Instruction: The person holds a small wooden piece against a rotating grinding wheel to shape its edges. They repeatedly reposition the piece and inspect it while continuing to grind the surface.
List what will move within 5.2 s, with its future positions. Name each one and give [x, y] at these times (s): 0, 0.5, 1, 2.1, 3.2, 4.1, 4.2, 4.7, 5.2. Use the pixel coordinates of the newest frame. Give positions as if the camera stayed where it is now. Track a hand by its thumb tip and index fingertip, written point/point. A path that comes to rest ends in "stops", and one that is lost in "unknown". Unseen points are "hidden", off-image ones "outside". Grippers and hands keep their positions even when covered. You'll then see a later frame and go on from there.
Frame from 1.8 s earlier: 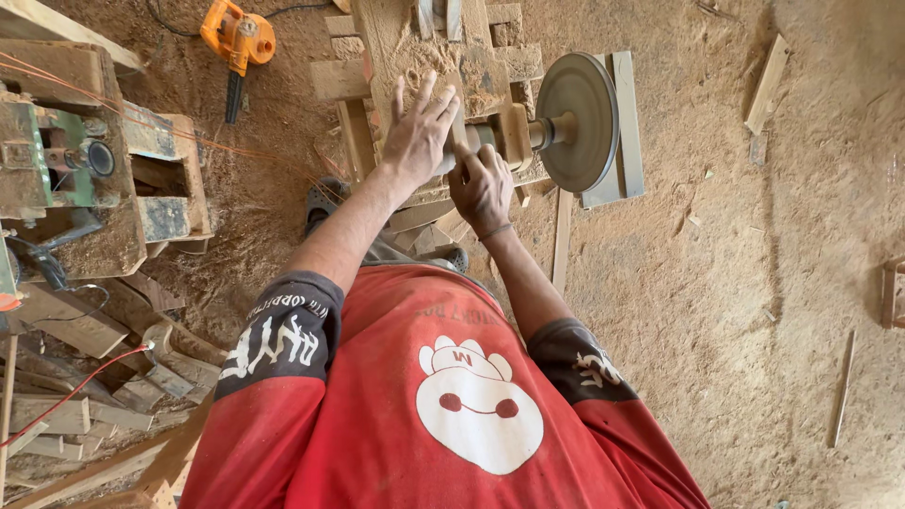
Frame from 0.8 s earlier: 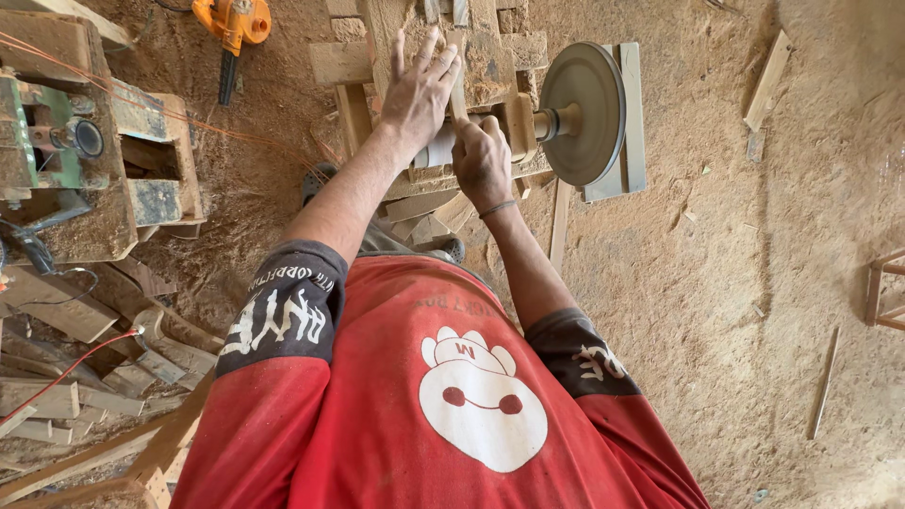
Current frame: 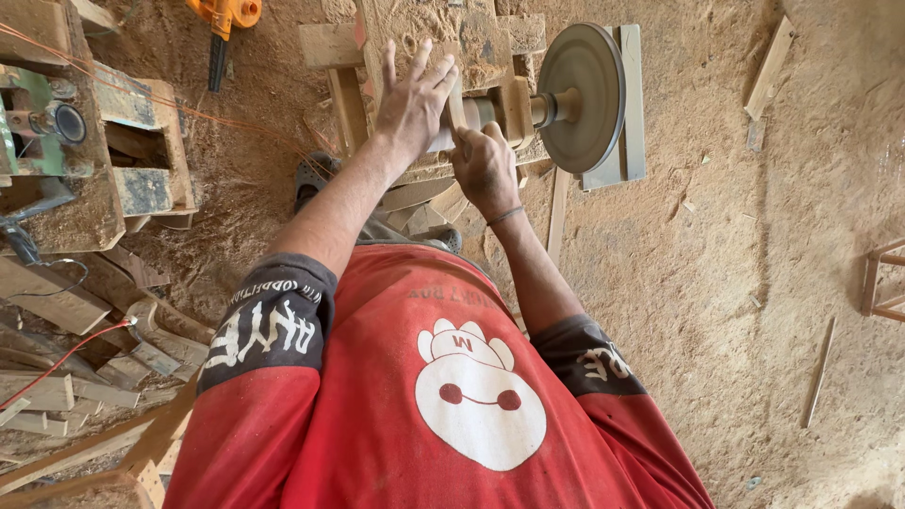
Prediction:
small curved wooden piece: [455, 102] [451, 118] [456, 130] [450, 75] [460, 129] [457, 150] [458, 152] [453, 167] [442, 188]
left hand: [429, 96]/[453, 62] [415, 107]/[448, 75] [424, 123]/[453, 95] [416, 72]/[450, 31] [429, 126]/[456, 95] [429, 135]/[450, 120] [426, 139]/[450, 123] [420, 165]/[449, 138] [430, 181]/[448, 140]
right hand: [453, 148]/[460, 131] [450, 152]/[455, 142] [456, 172]/[460, 157] [451, 113]/[458, 101] [461, 166]/[467, 154] [462, 189]/[467, 176] [462, 191]/[465, 178] [453, 203]/[455, 193] [453, 199]/[447, 178]

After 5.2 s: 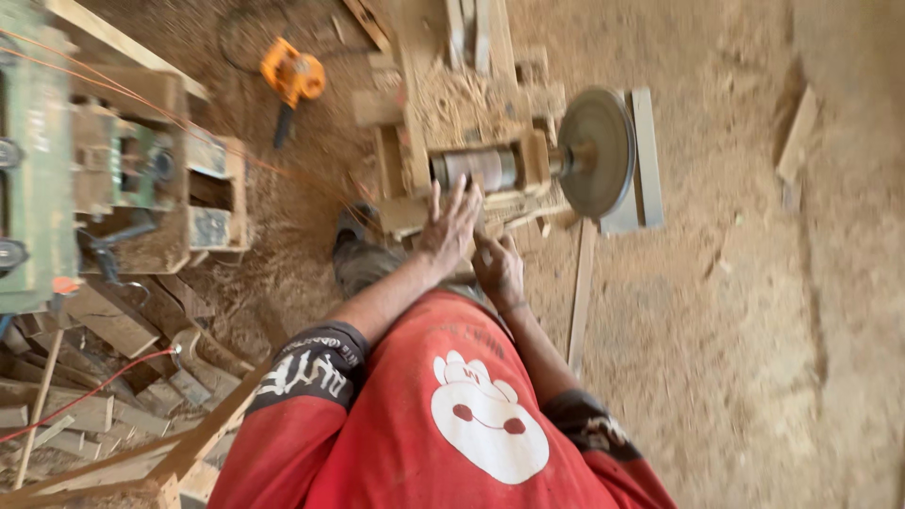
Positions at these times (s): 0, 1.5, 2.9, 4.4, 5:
small curved wooden piece: [472, 238] [492, 209] [481, 164] [474, 169] [477, 183]
left hand: [462, 231]/[479, 195] [481, 233]/[471, 213] [481, 145]/[485, 113] [473, 157]/[476, 130] [477, 165]/[481, 141]
right hand: [482, 248]/[477, 229] [513, 209]/[538, 206] [478, 197]/[482, 190] [472, 208]/[478, 196] [474, 222]/[478, 207]

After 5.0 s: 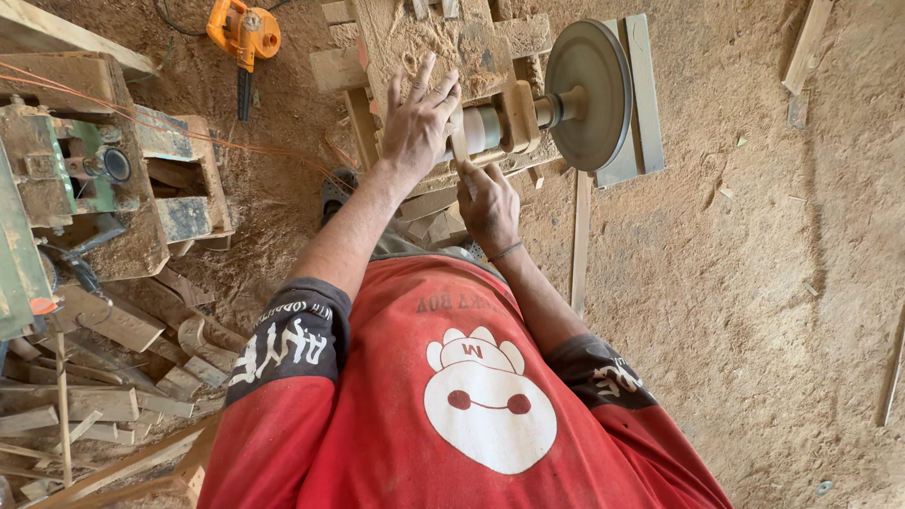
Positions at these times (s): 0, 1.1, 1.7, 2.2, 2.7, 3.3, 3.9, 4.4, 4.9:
small curved wooden piece: [458, 137] [459, 157] [458, 172] [460, 177] [459, 178] [460, 175] [492, 185] [476, 168] [463, 155]
left hand: [456, 117]/[458, 89] [455, 131]/[453, 112] [451, 144]/[453, 131] [443, 150]/[457, 133] [446, 153]/[457, 134] [449, 153]/[458, 131] [453, 190]/[444, 166] [433, 153]/[447, 130] [428, 143]/[453, 124]
right hand: [460, 180]/[462, 164] [463, 194]/[465, 184] [462, 213]/[464, 199] [462, 216]/[463, 197] [460, 215]/[461, 195] [464, 213]/[462, 195] [516, 233]/[497, 218] [487, 196]/[490, 183] [465, 182]/[468, 171]

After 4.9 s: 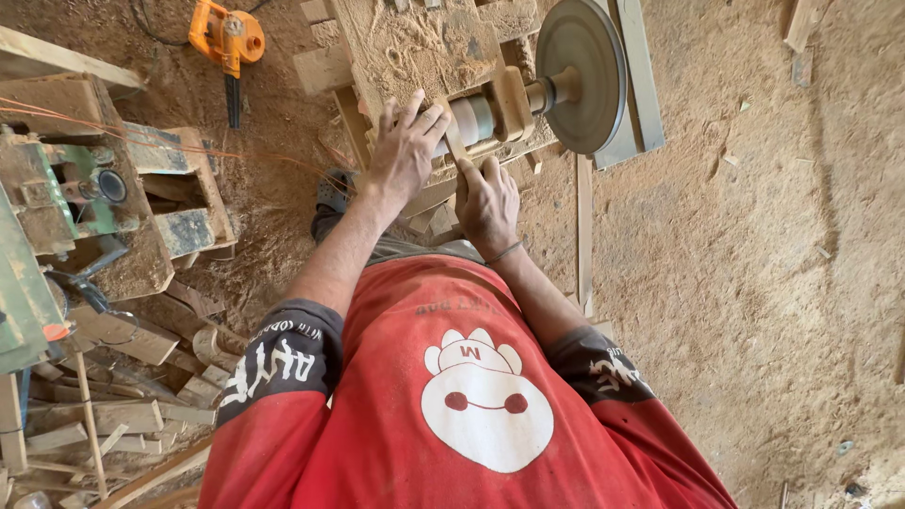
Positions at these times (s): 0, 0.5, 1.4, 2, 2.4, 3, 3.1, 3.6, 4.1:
small curved wooden piece: [455, 144] [455, 152] [457, 167] [457, 169] [456, 169] [480, 182] [471, 170] [448, 115] [448, 121]
left hand: [420, 134]/[443, 112] [426, 143]/[443, 123] [434, 176]/[447, 141] [428, 172]/[449, 139] [427, 174]/[451, 140] [447, 201]/[474, 175] [447, 184]/[470, 157] [407, 109]/[435, 80] [418, 120]/[437, 86]
right hand: [459, 172]/[461, 161] [459, 184]/[459, 171] [459, 201]/[458, 181] [459, 204]/[458, 182] [457, 203]/[456, 179] [475, 216]/[477, 200] [468, 205]/[471, 188] [451, 149]/[456, 140] [447, 160]/[451, 143]

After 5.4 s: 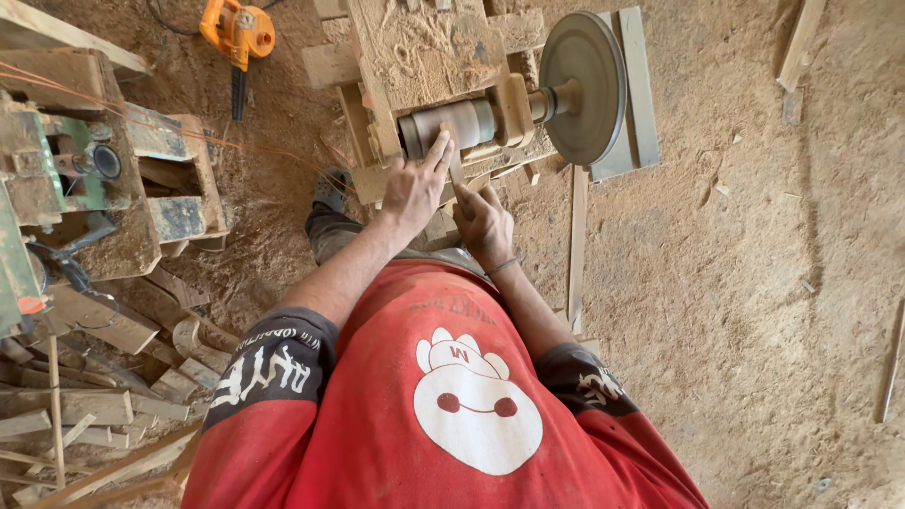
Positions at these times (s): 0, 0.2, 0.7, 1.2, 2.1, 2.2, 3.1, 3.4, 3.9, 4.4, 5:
small curved wooden piece: [455, 170] [454, 173] [472, 192] [485, 178] [463, 184] [464, 182] [458, 115] [453, 127] [456, 147] [457, 171] [455, 178]
left hand: [428, 168]/[449, 140] [427, 175]/[447, 143] [451, 207]/[454, 173] [468, 174]/[481, 155] [443, 131]/[468, 148] [445, 131]/[469, 142] [425, 104]/[459, 69] [420, 116]/[449, 82] [418, 138]/[449, 107] [420, 159]/[450, 134] [424, 177]/[448, 141]
right hand: [455, 206]/[458, 185] [453, 206]/[456, 186] [471, 229]/[477, 209] [510, 211]/[484, 211] [496, 226]/[469, 211] [494, 227]/[473, 210] [459, 153]/[462, 138] [455, 165]/[459, 153] [457, 184]/[462, 171] [460, 209]/[464, 194] [458, 214]/[460, 196]

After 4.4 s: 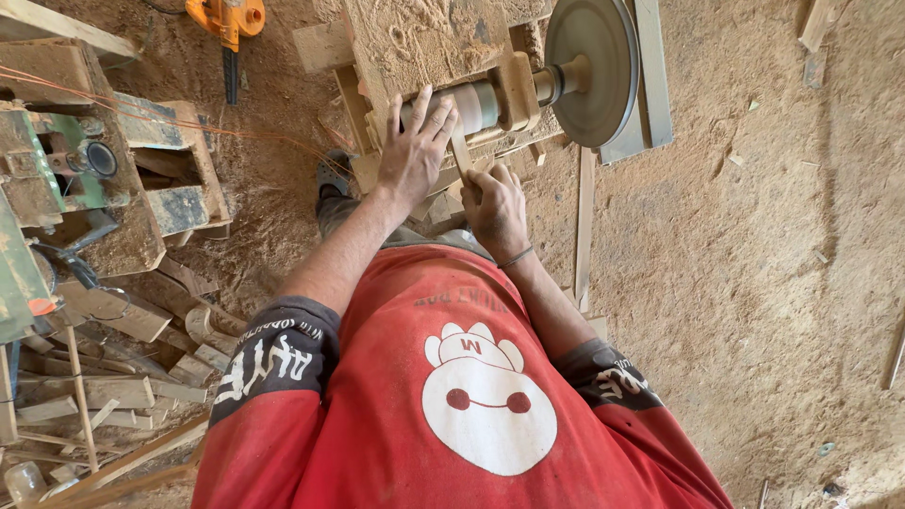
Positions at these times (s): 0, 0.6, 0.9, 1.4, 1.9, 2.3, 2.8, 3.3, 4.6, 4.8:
small curved wooden piece: [460, 148] [458, 156] [458, 160] [475, 155] [460, 144] [456, 148] [466, 153] [462, 150] [462, 160] [466, 167]
left hand: [421, 138]/[451, 109] [426, 155]/[449, 117] [437, 166]/[453, 124] [455, 154]/[474, 140] [441, 101]/[453, 107] [424, 71]/[438, 96] [422, 117]/[427, 98] [432, 153]/[457, 122] [432, 174]/[458, 136] [447, 186]/[468, 149]
right hand: [464, 189]/[468, 174] [462, 194]/[463, 174] [459, 194]/[462, 176] [493, 201]/[477, 195] [491, 181]/[474, 177] [493, 186]/[472, 180] [474, 188]/[477, 176] [463, 187]/[463, 170] [465, 197]/[462, 175] [469, 201]/[464, 181]

